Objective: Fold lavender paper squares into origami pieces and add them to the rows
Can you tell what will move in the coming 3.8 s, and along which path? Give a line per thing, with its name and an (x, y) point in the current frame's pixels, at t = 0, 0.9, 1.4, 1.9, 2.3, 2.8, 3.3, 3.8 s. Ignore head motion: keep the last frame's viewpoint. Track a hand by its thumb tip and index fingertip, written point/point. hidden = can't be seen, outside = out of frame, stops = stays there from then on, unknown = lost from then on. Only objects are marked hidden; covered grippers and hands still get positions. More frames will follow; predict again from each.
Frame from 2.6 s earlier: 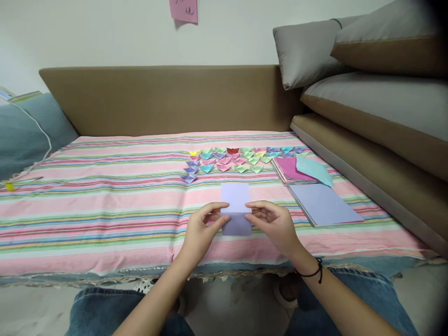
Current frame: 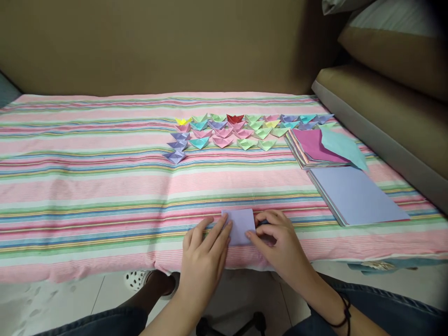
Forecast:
right hand: (249, 230)/(255, 242) (252, 229)/(261, 232) (251, 229)/(247, 213) (244, 236)/(247, 215) (246, 235)/(248, 215) (256, 244)/(240, 234) (251, 264)/(235, 247) (250, 265)/(232, 246)

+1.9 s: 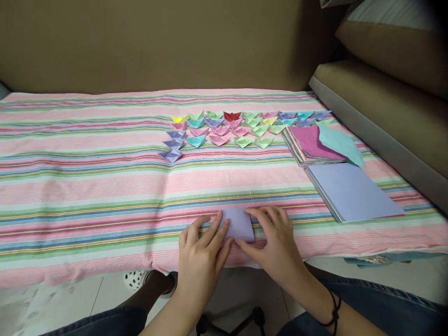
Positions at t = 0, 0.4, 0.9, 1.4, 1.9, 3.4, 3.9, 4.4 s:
lavender rectangular paper sheet: (237, 225) (237, 225) (236, 224) (236, 227) (236, 224) (243, 231) (243, 257) (244, 262)
left hand: (227, 238)/(232, 220) (228, 238)/(232, 220) (228, 239)/(233, 221) (223, 238)/(230, 220) (225, 238)/(229, 219) (233, 238)/(229, 229) (238, 239)/(230, 241) (238, 239)/(233, 239)
right hand: (242, 234)/(244, 214) (243, 233)/(245, 214) (253, 242)/(237, 233) (248, 262)/(232, 246) (247, 263)/(229, 245) (243, 228)/(245, 206) (239, 235)/(239, 233) (239, 236)/(236, 237)

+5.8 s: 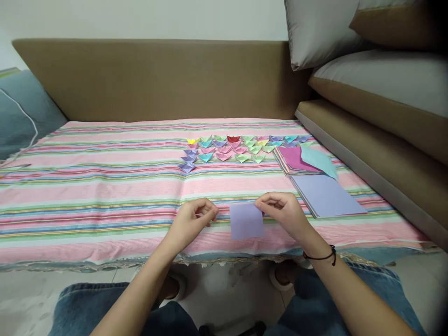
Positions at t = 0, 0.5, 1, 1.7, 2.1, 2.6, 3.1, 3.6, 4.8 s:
lavender rectangular paper sheet: (246, 221) (246, 230) (230, 216) (235, 219) (235, 215) (236, 217) (232, 210) (233, 210) (239, 205)
left hand: (221, 209)/(220, 216) (229, 218)/(233, 207) (227, 209)/(223, 208) (231, 213)/(222, 200) (228, 208)/(216, 201) (230, 216)/(228, 204) (229, 219)/(225, 196) (223, 206)/(211, 203) (223, 210)/(234, 210)
right hand: (254, 205)/(254, 209) (251, 208)/(253, 214) (255, 198)/(240, 201) (240, 215)/(240, 212) (244, 209)/(244, 203) (245, 207)/(246, 201) (250, 211)/(239, 209) (249, 211)/(240, 208) (251, 215)/(247, 211)

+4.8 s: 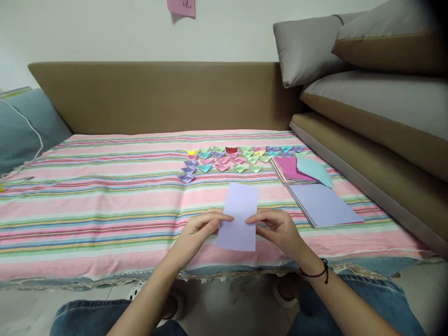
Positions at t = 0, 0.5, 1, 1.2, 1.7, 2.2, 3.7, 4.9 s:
lavender rectangular paper sheet: (239, 217) (228, 212) (219, 205) (219, 204) (220, 210) (222, 231) (223, 224) (222, 225)
left hand: (223, 221)/(234, 221) (228, 227)/(225, 205) (226, 229)/(223, 209) (227, 226)/(222, 209) (226, 224)/(223, 215) (226, 247)/(231, 236) (227, 234)/(228, 235) (234, 250)/(240, 232)
right hand: (250, 226)/(246, 222) (247, 229)/(239, 225) (249, 227)/(246, 219) (247, 227)/(246, 218) (243, 227)/(241, 216) (245, 239)/(237, 242) (247, 233)/(251, 238) (247, 228)/(252, 235)

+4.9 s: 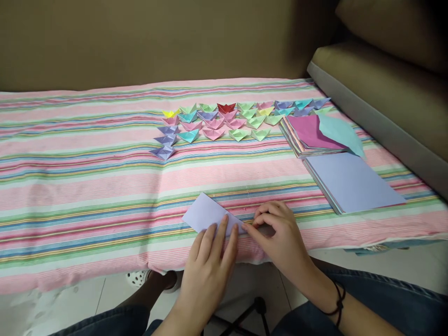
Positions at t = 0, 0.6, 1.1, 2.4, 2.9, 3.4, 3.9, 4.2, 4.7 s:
lavender rectangular paper sheet: (212, 217) (211, 217) (210, 217) (214, 215) (214, 215) (214, 215) (219, 225) (218, 223) (214, 214)
left hand: (229, 249)/(237, 227) (227, 249)/(237, 227) (229, 249)/(237, 227) (235, 251)/(244, 230) (234, 251)/(244, 230) (234, 250)/(244, 230) (225, 251)/(238, 237) (228, 249)/(237, 237) (225, 242)/(239, 229)
right hand: (246, 221)/(254, 230) (247, 221)/(257, 228) (244, 219)/(255, 225) (261, 232)/(256, 239) (262, 236)/(251, 236) (264, 235)/(251, 232) (262, 232)/(255, 230) (256, 235)/(252, 234) (247, 221)/(254, 231)

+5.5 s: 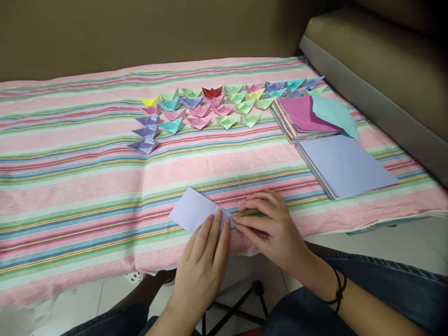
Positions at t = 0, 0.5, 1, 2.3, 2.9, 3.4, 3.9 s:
right hand: (241, 220)/(230, 221) (245, 222)/(237, 218) (254, 222)/(242, 226) (254, 234)/(240, 230) (258, 226)/(240, 217) (241, 217)/(220, 213) (240, 219)/(219, 213)

